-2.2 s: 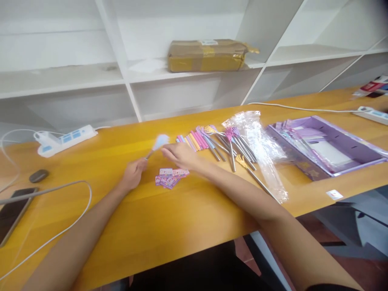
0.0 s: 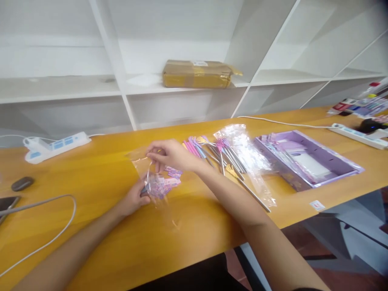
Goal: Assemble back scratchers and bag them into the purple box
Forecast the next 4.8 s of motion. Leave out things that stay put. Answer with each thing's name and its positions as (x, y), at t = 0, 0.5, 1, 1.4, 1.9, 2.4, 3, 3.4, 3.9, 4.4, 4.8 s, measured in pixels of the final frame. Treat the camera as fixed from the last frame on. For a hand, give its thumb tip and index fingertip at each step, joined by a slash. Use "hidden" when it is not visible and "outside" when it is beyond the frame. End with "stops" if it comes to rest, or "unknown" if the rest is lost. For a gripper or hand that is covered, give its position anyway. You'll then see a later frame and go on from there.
blue back scratcher with blue grip: (148, 175) (141, 160) (163, 149) (165, 191) (173, 184) (173, 184) (171, 182) (169, 185) (158, 180) (153, 176) (146, 176)
clear plastic bag: (156, 188) (127, 171) (139, 177) (134, 173) (131, 174) (132, 174) (135, 171) (141, 173) (136, 170) (135, 166) (124, 163)
left hand: (152, 197)/(160, 184) (143, 170)/(146, 174) (150, 178)/(154, 180) (143, 170)/(145, 176) (139, 169)/(139, 172) (142, 170)/(143, 172) (148, 178)/(151, 173) (154, 184)/(154, 178) (147, 175)/(146, 174) (142, 170)/(142, 171) (145, 172)/(145, 173)
right hand: (147, 157)/(147, 159) (159, 151)/(159, 149) (164, 146)/(161, 154) (166, 196)/(170, 198) (171, 185)/(176, 187) (171, 185)/(173, 185) (171, 183)/(169, 182) (169, 187)/(171, 189) (169, 188)/(175, 191) (168, 189)/(174, 192) (168, 192)/(172, 194)

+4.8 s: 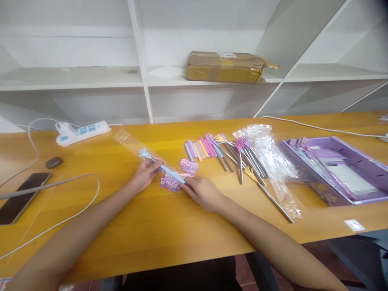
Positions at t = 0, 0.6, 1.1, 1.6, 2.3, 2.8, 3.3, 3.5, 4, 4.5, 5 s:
blue back scratcher with blue grip: (162, 167) (164, 168) (163, 165) (160, 159) (169, 172) (167, 170) (168, 168) (168, 168) (167, 166) (169, 170) (172, 172)
clear plastic bag: (142, 152) (160, 160) (160, 159) (160, 160) (167, 166) (165, 167) (165, 163) (165, 163) (164, 159) (166, 161) (169, 163)
left hand: (162, 163)/(161, 164) (179, 192)/(181, 188) (178, 191)/(176, 192) (174, 181)/(176, 178) (176, 184)/(177, 178) (173, 178)/(175, 172) (176, 184)/(178, 178) (176, 186)/(178, 180) (178, 194)/(180, 181) (178, 195)/(180, 189) (178, 194)/(178, 189)
right hand: (182, 185)/(186, 188) (180, 196)/(186, 191) (178, 194)/(185, 191) (179, 199)/(180, 192) (180, 195)/(179, 195) (180, 211)/(177, 201) (178, 196)/(178, 196) (178, 194)/(178, 193) (178, 194)/(179, 174) (178, 193)/(186, 196) (179, 193)/(182, 197)

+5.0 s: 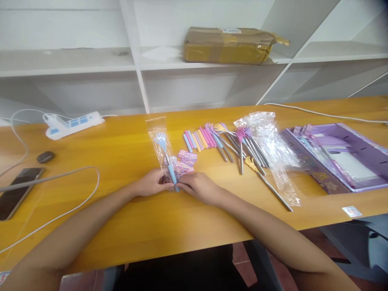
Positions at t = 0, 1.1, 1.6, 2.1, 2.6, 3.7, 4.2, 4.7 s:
blue back scratcher with blue grip: (169, 164) (185, 221) (184, 232) stops
clear plastic bag: (166, 155) (184, 219) (183, 230) stops
pink and purple label card: (187, 157) (187, 157) (187, 157) (187, 157) (187, 157) (186, 162) (179, 171) (178, 167)
left hand: (176, 186)/(176, 182) (174, 174)/(177, 171) (175, 173)/(173, 174) (172, 171)/(171, 171) (173, 172)/(173, 175) (172, 171)/(179, 172) (174, 172)/(173, 171) (170, 169)/(170, 168)
right hand: (177, 186)/(180, 189) (178, 202)/(178, 201) (191, 164)/(191, 162) (192, 166)/(191, 164) (192, 165)/(190, 167) (194, 161)/(189, 164) (186, 174)/(184, 175) (186, 169)/(188, 169)

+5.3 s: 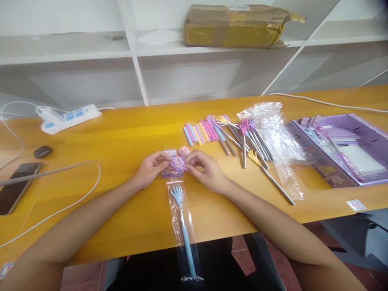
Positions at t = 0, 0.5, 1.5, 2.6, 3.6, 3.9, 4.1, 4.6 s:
blue back scratcher with blue grip: (184, 226) (184, 226) (184, 225) (184, 217) (176, 223) (176, 224) stops
pink and purple label card: (178, 163) (177, 166) (176, 167) (178, 166) (177, 170) (177, 170) (178, 171) (179, 174)
left hand: (170, 163)/(169, 161) (171, 164)/(170, 163) (172, 164)/(170, 163) (176, 172)/(177, 165) (175, 176)/(177, 169) (175, 177)/(178, 170) (176, 178)/(177, 171) (177, 183)/(179, 173)
right hand: (185, 166)/(187, 164) (186, 168)/(182, 168) (185, 178)/(173, 174) (189, 171)/(177, 164) (189, 175)/(178, 169) (191, 174)/(180, 171) (191, 175)/(180, 173) (190, 177)/(179, 174)

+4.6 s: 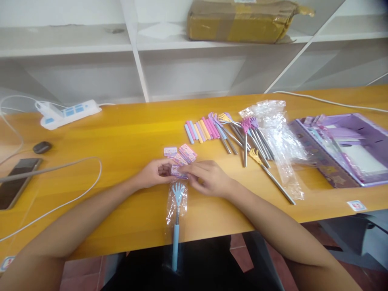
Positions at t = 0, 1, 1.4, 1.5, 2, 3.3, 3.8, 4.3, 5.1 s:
blue back scratcher with blue grip: (177, 224) (177, 222) (177, 222) (177, 221) (185, 203) (339, 146) (331, 144) stops
clear plastic bag: (176, 221) (176, 219) (176, 219) (176, 219) (184, 203) (339, 146) (331, 144) stops
pink and purple label card: (179, 171) (178, 169) (178, 169) (178, 168) (174, 154) (321, 116) stops
pink-claw metal scratcher shaft: (246, 143) (246, 143) (246, 143) (246, 143) (246, 143) (246, 143) (246, 143) (245, 141) (251, 138)
left hand: (177, 181)/(179, 171) (177, 171)/(178, 167) (176, 172)/(176, 169) (176, 171)/(175, 169) (166, 156)/(166, 153) (166, 157)/(169, 161) (167, 161)/(169, 167) (167, 163)/(169, 169) (168, 165)/(170, 170)
right hand: (191, 175)/(179, 172) (190, 174)/(179, 175) (191, 172)/(184, 173) (193, 169)/(188, 171) (174, 191)/(179, 192) (350, 145)/(350, 143) (254, 116)/(249, 122) (251, 129)/(251, 131) (263, 125)/(260, 125)

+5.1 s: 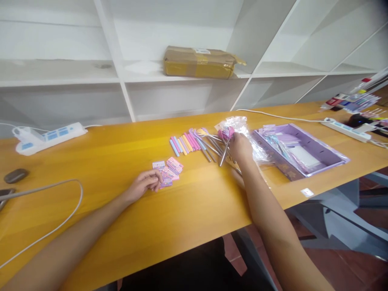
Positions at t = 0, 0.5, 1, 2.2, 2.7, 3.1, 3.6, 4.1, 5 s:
blue-claw metal scratcher shaft: (233, 142) (244, 127) (179, 149) (199, 164) (193, 159) (190, 164) (192, 163) stops
blue handle grip: (174, 147) (174, 147) (169, 147) (157, 180) (157, 180) (158, 182) (159, 182) (159, 183) (162, 184)
left hand: (159, 179)/(160, 183) (160, 181)/(162, 185) (160, 182)/(161, 186) (164, 181)/(160, 190) (162, 177)/(164, 187) (164, 178)/(165, 187) (164, 180)/(168, 188) (166, 181)/(169, 188) (168, 184)/(168, 191)
right hand: (233, 137)/(231, 137) (238, 133)/(240, 122) (171, 149)/(176, 147) (197, 147)/(197, 158) (199, 147)/(193, 158) (195, 151)/(189, 163) (199, 148)/(192, 162) (199, 150)/(192, 163) (200, 154)/(191, 167)

